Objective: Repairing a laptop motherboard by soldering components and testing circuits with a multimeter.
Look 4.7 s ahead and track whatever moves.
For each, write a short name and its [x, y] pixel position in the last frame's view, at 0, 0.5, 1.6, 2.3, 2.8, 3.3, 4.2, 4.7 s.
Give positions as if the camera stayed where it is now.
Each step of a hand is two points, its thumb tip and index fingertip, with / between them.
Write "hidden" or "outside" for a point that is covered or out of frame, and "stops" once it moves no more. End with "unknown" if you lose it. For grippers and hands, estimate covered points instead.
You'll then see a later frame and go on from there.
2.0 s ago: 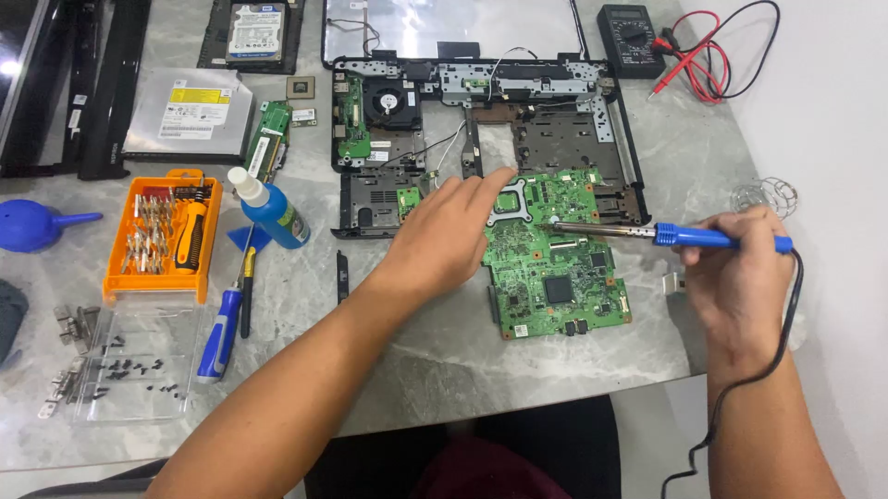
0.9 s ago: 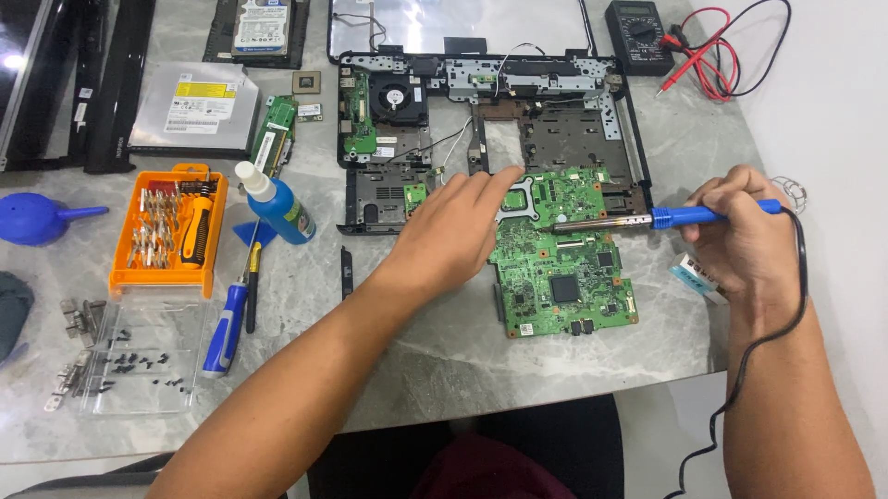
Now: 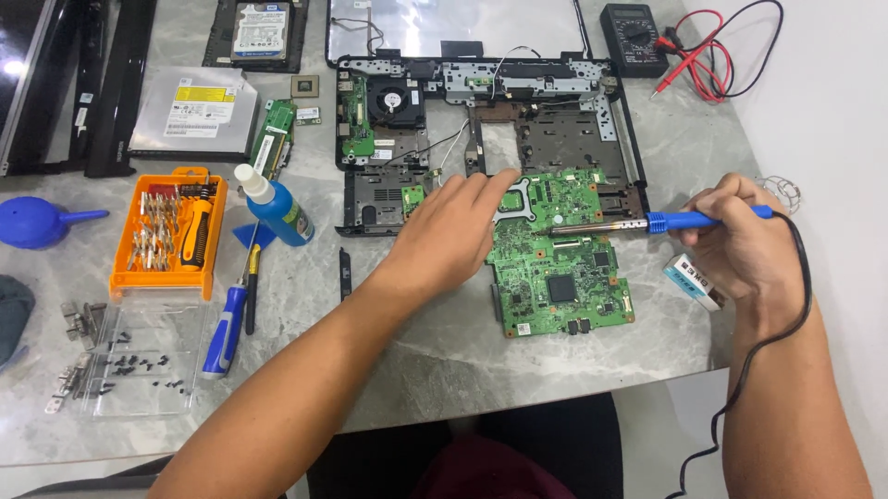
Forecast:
blue-handled soldering iron: [658, 222] [731, 246] [726, 301] [710, 300] [726, 292] [777, 328] [758, 339] [725, 304]
small yellow solder wire spool: hidden hidden [424, 363] [411, 339] [384, 349] [336, 428] [342, 426] [459, 324]
left hand: [479, 223]/[512, 174] [479, 226]/[513, 171] [461, 341]/[453, 334] [435, 318]/[433, 303] [412, 330]/[409, 329] [383, 397]/[376, 392] [383, 393]/[387, 384] [482, 307]/[485, 302]
right hand: [699, 211]/[714, 215] [805, 253]/[806, 273] [781, 341]/[764, 328] [785, 315]/[765, 311] [786, 296]/[774, 301] [843, 357]/[823, 351] [830, 383]/[806, 366] [802, 324]/[779, 328]

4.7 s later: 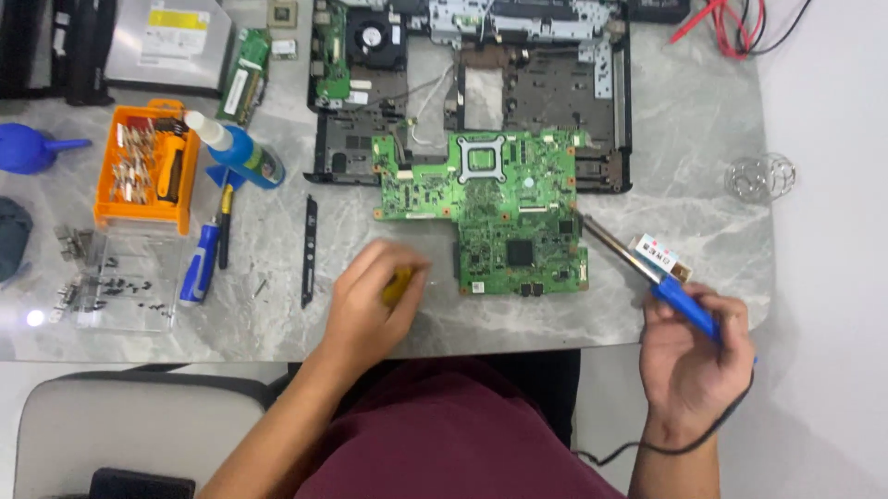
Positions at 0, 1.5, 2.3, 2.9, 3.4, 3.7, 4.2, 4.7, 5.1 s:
blue-handled soldering iron: [666, 287] [657, 273] [666, 279] [660, 272] [653, 278] [661, 274] [678, 274] stops
small yellow solder wire spool: [397, 284] [359, 258] [322, 272] [327, 275] [311, 292] [306, 299] [322, 321] [359, 319] [370, 305]
left hand: [421, 270]/[424, 265] [384, 241]/[381, 228] [350, 253]/[354, 247] [345, 257]/[353, 248] [338, 275]/[334, 280] [333, 281]/[330, 288] [345, 312]/[344, 311] [383, 313]/[380, 307] [398, 297]/[389, 296]
right hand: [732, 315]/[709, 316] [722, 274]/[701, 285] [711, 273]/[704, 281] [716, 279]/[700, 283] [713, 289]/[697, 290] [721, 288]/[702, 285] [734, 295]/[715, 292] [744, 301]/[727, 297] [755, 297]/[727, 295]

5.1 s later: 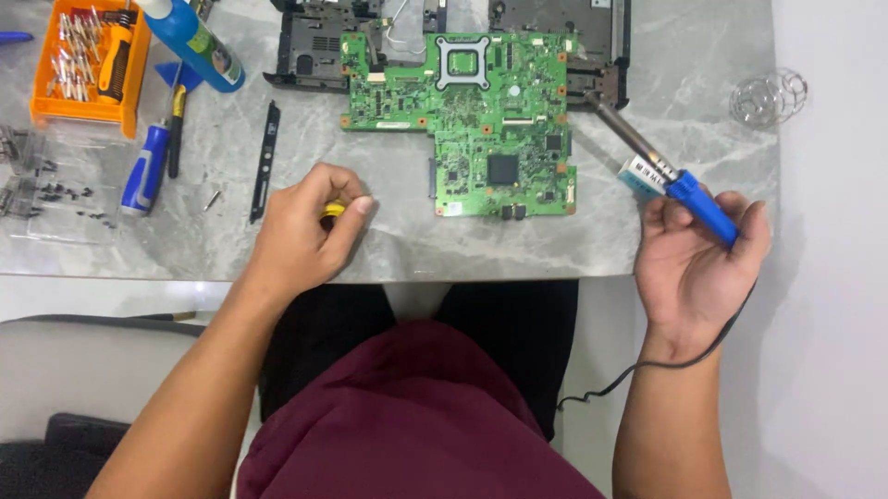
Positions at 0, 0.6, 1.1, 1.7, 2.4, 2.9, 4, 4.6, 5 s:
blue-handled soldering iron: [680, 186] [696, 183] [701, 169] [690, 150] [697, 186] [704, 171] [694, 134] stops
small yellow solder wire spool: [333, 211] [324, 208] [319, 204] [309, 193] [319, 199] hidden [547, 62] [549, 65] [550, 69]
left hand: [364, 203]/[355, 203] [349, 191]/[336, 187] [328, 181]/[311, 175] [329, 174]/[319, 168] [346, 182]/[342, 182] [544, 35]/[555, 36] [550, 71]/[593, 36] [550, 67]/[590, 47] [533, 65]/[595, 52]
right hand: [758, 208]/[727, 206] [779, 199]/[744, 204] [754, 207]/[744, 168] [736, 198]/[735, 182] [753, 215]/[745, 196] [790, 192]/[743, 196] [809, 105]/[744, 127] [803, 106]/[740, 133] [800, 108]/[740, 133]

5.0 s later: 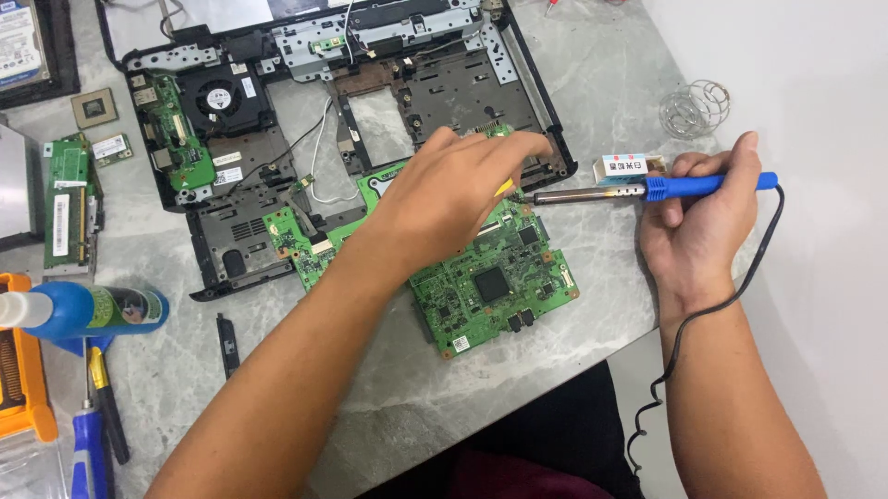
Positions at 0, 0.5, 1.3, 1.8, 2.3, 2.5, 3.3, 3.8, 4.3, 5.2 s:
left hand: [481, 184]/[543, 159] [506, 185]/[541, 158] [502, 184]/[539, 161] [489, 188]/[535, 161] [481, 180]/[540, 162] [487, 177]/[541, 160] [494, 183]/[532, 162] stops
right hand: [750, 140]/[704, 177] [749, 142]/[703, 178] [750, 141]/[702, 179] [751, 140]/[704, 178] [750, 140]/[703, 177] [752, 140]/[705, 177] [712, 166]/[717, 159] [717, 140]/[713, 155] [726, 138]/[716, 140] [736, 139]/[712, 135]

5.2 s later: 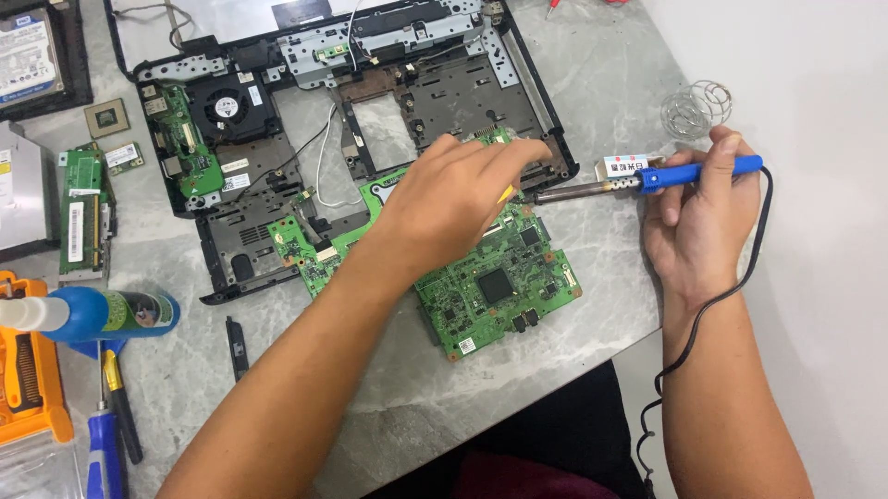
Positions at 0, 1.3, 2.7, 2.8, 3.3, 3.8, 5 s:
small yellow solder wire spool: [505, 194] [510, 200] [474, 180] stops
left hand: [492, 186]/[538, 157] [482, 185]/[545, 159] [465, 191]/[506, 125] [466, 190]/[503, 128] [463, 182]/[499, 132] stops
right hand: [736, 139]/[713, 135] [735, 138]/[712, 139] [711, 163]/[722, 139] [707, 167]/[719, 143] [708, 145]/[714, 148] [724, 141]/[715, 155] [719, 140]/[707, 158]

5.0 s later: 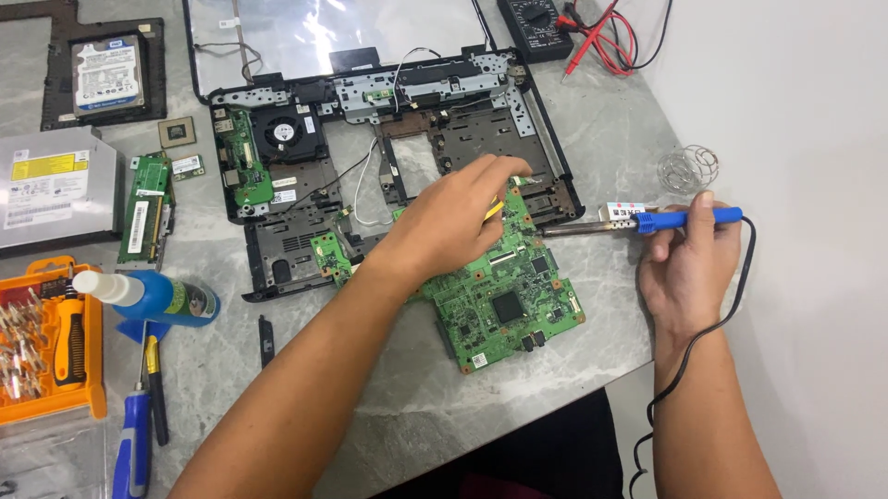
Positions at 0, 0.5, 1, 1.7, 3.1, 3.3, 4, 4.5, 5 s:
blue-handled soldering iron: [644, 222] [648, 223] [646, 223] [659, 220] [721, 300] [719, 336] [695, 316] [691, 297] [694, 300]
small yellow solder wire spool: [494, 209] [494, 210] [493, 210] [493, 209] [434, 419] [443, 411] [453, 427] [455, 427] [454, 418]
left hand: [487, 216]/[524, 175] [489, 213]/[526, 176] [490, 215]/[525, 177] [493, 211]/[526, 176] [466, 411]/[466, 376] [455, 404]/[463, 364] [471, 415]/[474, 382] [479, 406]/[478, 369] [483, 388]/[477, 357]
right hand: [708, 195]/[698, 209] [715, 195]/[703, 211] [712, 197]/[702, 208] [729, 198]/[706, 218] [820, 310]/[786, 313] [823, 349]/[786, 360] [783, 302]/[755, 318] [768, 276]/[745, 280] [767, 278]/[736, 275]

